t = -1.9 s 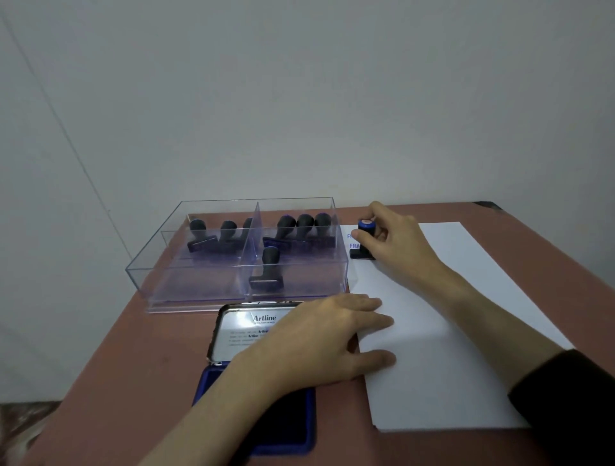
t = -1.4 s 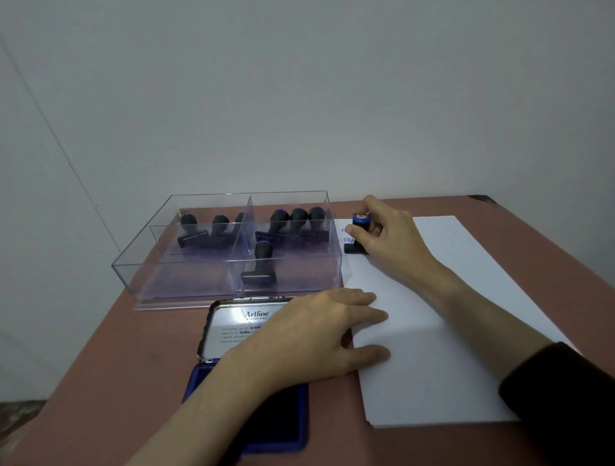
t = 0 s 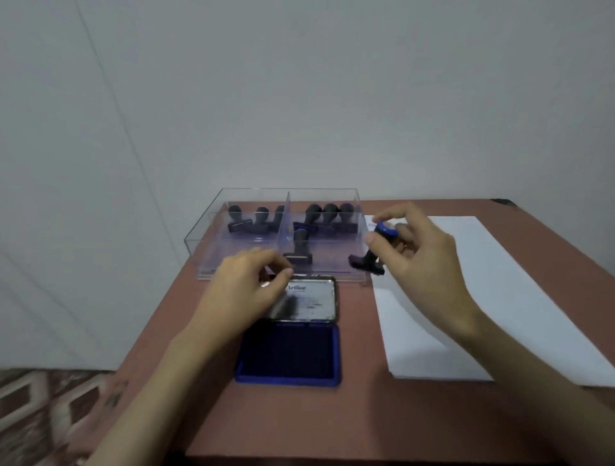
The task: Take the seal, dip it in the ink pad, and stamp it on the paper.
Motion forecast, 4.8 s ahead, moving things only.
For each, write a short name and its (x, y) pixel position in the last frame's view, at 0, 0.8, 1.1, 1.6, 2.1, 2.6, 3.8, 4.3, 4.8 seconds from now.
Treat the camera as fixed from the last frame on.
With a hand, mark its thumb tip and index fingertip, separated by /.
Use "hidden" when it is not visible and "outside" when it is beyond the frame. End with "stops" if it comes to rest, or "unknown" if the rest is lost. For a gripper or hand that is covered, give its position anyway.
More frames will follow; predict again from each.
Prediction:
black rubber stamp with dark blue cap: (375, 251) (282, 329) (283, 331) (281, 330) (329, 287) (408, 220) (387, 236) stops
left hand: (291, 270)/(291, 274) (275, 276)/(280, 270) (275, 275)/(281, 267) (275, 276)/(281, 268) (294, 269)/(298, 264) (418, 313)/(419, 276) (418, 326)/(421, 282) stops
right hand: (365, 235)/(372, 227) (266, 321)/(264, 307) (266, 323)/(262, 307) (265, 324)/(262, 308) (321, 266)/(320, 265) (401, 204)/(401, 203) (378, 225)/(377, 224) stops

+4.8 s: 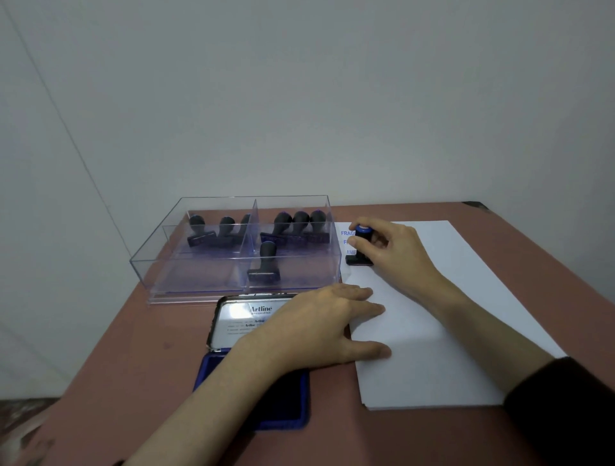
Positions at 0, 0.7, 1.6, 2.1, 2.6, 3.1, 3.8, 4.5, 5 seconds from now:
black rubber stamp with dark blue cap: (361, 246) (298, 324) (240, 370) (239, 371) (258, 349) (391, 250) (367, 257) stops
left hand: (390, 346)/(392, 297) (237, 298)/(240, 302) (223, 304)/(236, 297) (222, 304)/(236, 298) (224, 303)/(234, 293) (381, 347)/(380, 303) (384, 366)/(391, 310) stops
right hand: (351, 236)/(350, 232) (280, 311)/(286, 309) (219, 363)/(225, 353) (219, 365)/(224, 348) (234, 335)/(238, 329) (382, 234)/(389, 229) (354, 251)/(366, 246) (354, 251)/(370, 248) (355, 252)/(371, 248)

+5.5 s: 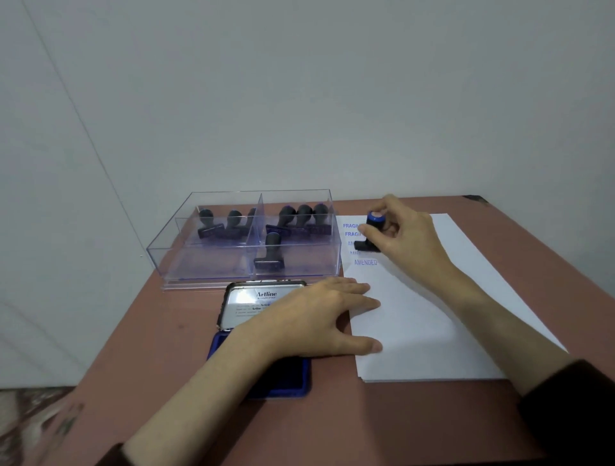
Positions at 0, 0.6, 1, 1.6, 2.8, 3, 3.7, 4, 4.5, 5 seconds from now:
black rubber stamp with dark blue cap: (373, 232) (306, 236) (301, 249) (302, 254) hidden hidden hidden (301, 251) stops
black rubber stamp with light blue cap: (209, 223) (209, 223) (209, 223) (209, 223) (209, 217) (208, 195) (257, 271) (247, 318) (244, 336) (245, 332)
left hand: (381, 343)/(386, 292) (255, 245)/(257, 230) (245, 250)/(249, 240) (245, 248)/(249, 238) (173, 229)/(169, 207) (175, 229)/(167, 209) (228, 266)/(223, 276) (238, 280)/(231, 280) (234, 283)/(235, 276) (233, 283)/(235, 277)
right hand: (362, 226)/(371, 219) (293, 222)/(298, 216) (288, 239)/(302, 229) (289, 242)/(303, 241) (203, 213)/(208, 210) (199, 195)/(210, 178) (245, 268)/(243, 244) (234, 323)/(231, 301) (230, 339)/(235, 319) (230, 327)/(237, 317)

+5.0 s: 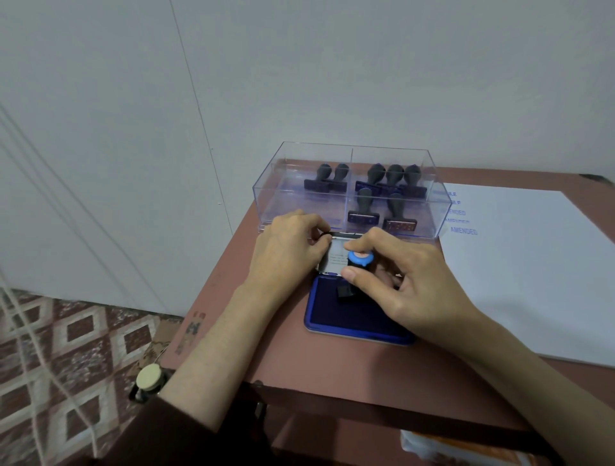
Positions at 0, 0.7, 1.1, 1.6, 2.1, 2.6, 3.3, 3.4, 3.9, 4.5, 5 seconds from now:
black rubber stamp with light blue cap: (357, 275) (357, 278) (380, 260) (517, 202) (492, 212) (489, 217) (489, 218) (489, 218) (515, 206) (365, 280) (356, 285)
left hand: (329, 232)/(329, 227) (330, 232)/(330, 228) (329, 232)/(329, 230) (469, 257)/(455, 250) (487, 296)/(479, 265) (489, 297)/(481, 267) (485, 296)/(483, 263) (486, 295)/(483, 261) (357, 232)/(348, 237) (325, 240)/(336, 231) (328, 238)/(337, 229)
right hand: (344, 267)/(349, 260) (345, 274)/(349, 264) (367, 243)/(376, 240) (496, 189)/(503, 185) (468, 205)/(476, 201) (467, 211)/(478, 208) (467, 211)/(479, 209) (467, 212)/(480, 209) (500, 192)/(507, 185) (348, 273)/(358, 264) (340, 277)/(346, 269)

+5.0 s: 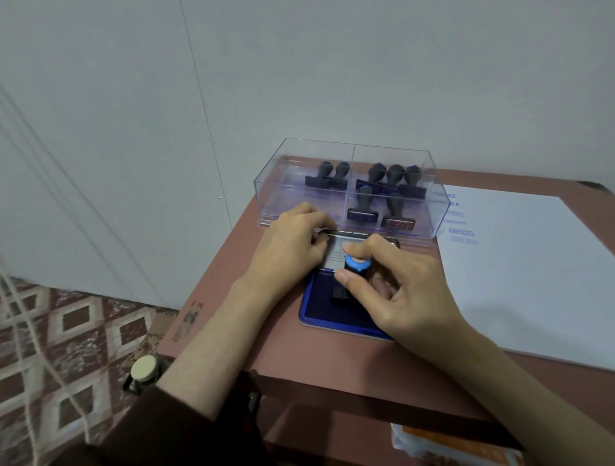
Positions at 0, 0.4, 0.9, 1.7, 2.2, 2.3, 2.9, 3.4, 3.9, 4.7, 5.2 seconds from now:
black rubber stamp with light blue cap: (352, 278) (352, 278) (351, 280) (432, 233) (488, 226) (486, 227) (480, 232) (479, 234) (479, 233) (469, 229) (362, 272)
left hand: (326, 234)/(336, 226) (326, 234)/(335, 226) (326, 233)/(336, 227) (352, 227)/(354, 224) (485, 307)/(477, 269) (484, 307)/(478, 269) (485, 306)/(480, 268) (486, 306)/(481, 268) (485, 307)/(481, 269) (397, 231)/(395, 232) (325, 235)/(326, 224)
right hand: (336, 271)/(343, 263) (336, 273)/(340, 265) (337, 272)/(339, 266) (429, 214)/(435, 209) (476, 212)/(488, 216) (475, 214)/(485, 218) (466, 225)/(477, 226) (465, 224)/(476, 226) (464, 224)/(476, 225) (457, 210)/(461, 215) (344, 263)/(350, 266)

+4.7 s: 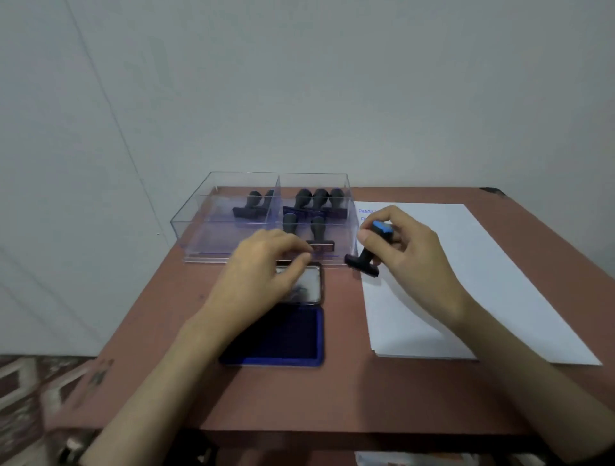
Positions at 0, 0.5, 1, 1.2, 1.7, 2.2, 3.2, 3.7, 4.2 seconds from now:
black rubber stamp with light blue cap: (371, 249) (270, 305) (270, 308) (270, 310) (268, 312) (269, 311) (396, 246) (390, 255) (389, 256)
left hand: (311, 257)/(311, 258) (248, 267)/(250, 255) (244, 266)/(241, 264) (243, 266)/(241, 265) (245, 265)/(245, 260) (246, 264)/(242, 263) (389, 313)/(381, 282) stops
right hand: (358, 232)/(363, 236) (252, 299)/(259, 300) (252, 304)/(258, 303) (251, 305)/(257, 303) (249, 308)/(254, 303) (250, 309)/(253, 305) (380, 237)/(385, 237) (376, 250)/(385, 249) (375, 249)/(384, 248)

